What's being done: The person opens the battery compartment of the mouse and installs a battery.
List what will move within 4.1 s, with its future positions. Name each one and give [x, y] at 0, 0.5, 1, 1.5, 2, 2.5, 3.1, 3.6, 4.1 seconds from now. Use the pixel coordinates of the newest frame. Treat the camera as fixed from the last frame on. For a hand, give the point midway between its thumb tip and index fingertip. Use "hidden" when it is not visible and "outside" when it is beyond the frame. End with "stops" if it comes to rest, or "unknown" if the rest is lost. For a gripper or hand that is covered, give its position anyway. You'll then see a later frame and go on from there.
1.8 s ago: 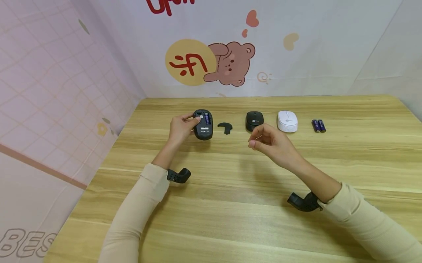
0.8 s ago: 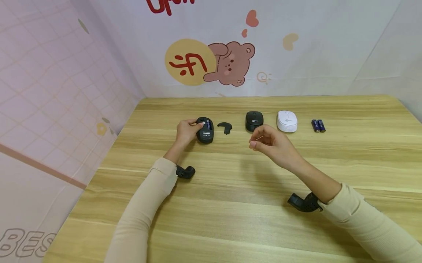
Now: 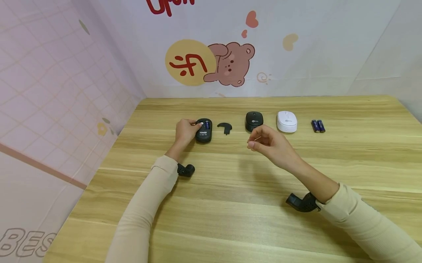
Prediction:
left hand: [199, 123] [198, 122] [202, 108] [236, 112] [253, 123] [248, 124] [250, 118] stops
right hand: [251, 142] [254, 139] [264, 124] [258, 117] [258, 122] [258, 124] [257, 120] stops

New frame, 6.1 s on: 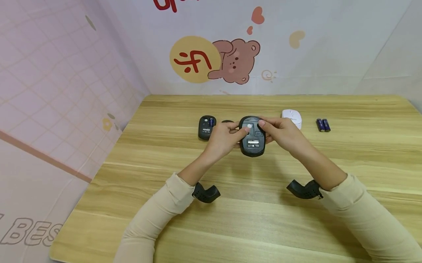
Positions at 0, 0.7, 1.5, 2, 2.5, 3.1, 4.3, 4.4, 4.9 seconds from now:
black curved battery cover: [256, 121] [257, 120] [258, 116] [258, 116] [259, 114] [259, 112] [260, 110] stops

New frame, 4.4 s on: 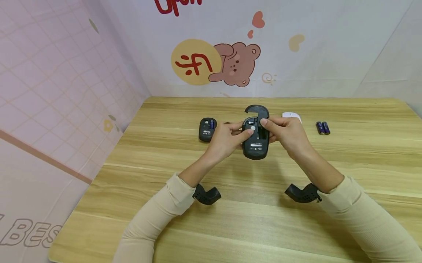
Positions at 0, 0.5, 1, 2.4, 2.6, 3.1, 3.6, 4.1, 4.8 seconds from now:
black wireless mouse: [255, 138] [256, 140] [255, 140] [248, 138] [248, 138] [244, 134] [243, 134] [244, 136] [246, 136]
black curved battery cover: [261, 110] [262, 110] [260, 108] [276, 106] [274, 109] [272, 118] [269, 125] [266, 128] [265, 128]
left hand: [252, 126] [253, 128] [251, 128] [244, 128] [243, 127] [239, 122] [239, 124] stops
right hand: [262, 120] [264, 120] [262, 119] [276, 115] [275, 116] [275, 126] [273, 132] [270, 135] [270, 136]

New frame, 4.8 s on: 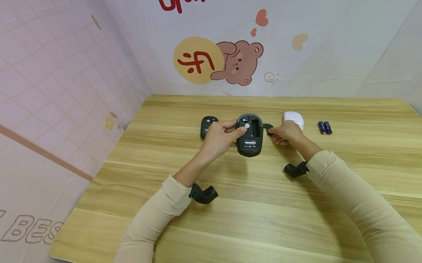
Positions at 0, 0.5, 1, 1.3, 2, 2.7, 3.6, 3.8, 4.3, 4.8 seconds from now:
blue-purple AA battery: [322, 128] [322, 128] [322, 128] [322, 128] [322, 128] [322, 117] [306, 109] [300, 109] [289, 110] [284, 113]
right hand: [273, 135] [272, 135] [299, 118] [322, 118] [325, 126] [322, 116] [305, 107] [299, 107] [290, 106] [285, 108]

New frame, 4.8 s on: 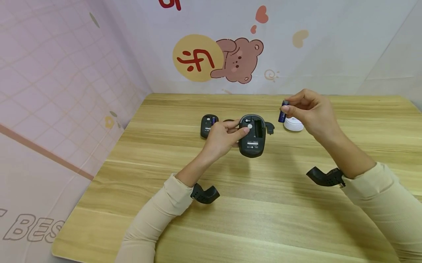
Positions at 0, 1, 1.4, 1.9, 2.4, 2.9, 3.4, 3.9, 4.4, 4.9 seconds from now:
blue-purple AA battery: [284, 111] [263, 123] [262, 126] stops
right hand: [285, 106] [264, 116] [263, 119] [262, 122] [261, 125] [261, 121] stops

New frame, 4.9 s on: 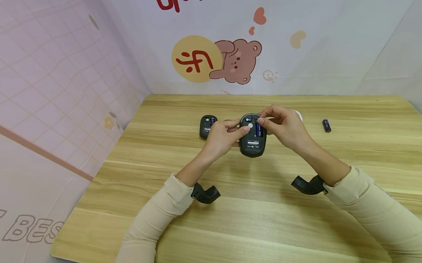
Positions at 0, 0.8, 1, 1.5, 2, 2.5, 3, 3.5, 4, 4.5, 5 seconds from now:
black wireless mouse: [253, 135] [252, 135] [252, 135] [253, 136] [254, 135] [252, 130] [248, 127] [244, 125] [246, 128] stops
blue-purple AA battery: [259, 128] [259, 129] [259, 129] [260, 129] [261, 129] [258, 124] [254, 120] [249, 120] [250, 124] stops
left hand: [249, 123] [249, 124] [249, 124] [249, 124] [250, 123] [248, 119] [244, 117] [240, 117] [243, 120] [245, 121] [245, 122]
right hand: [261, 121] [260, 120] [261, 121] [260, 121] [263, 120] [276, 107] [289, 112] [290, 115] [288, 117] [289, 117] [291, 119]

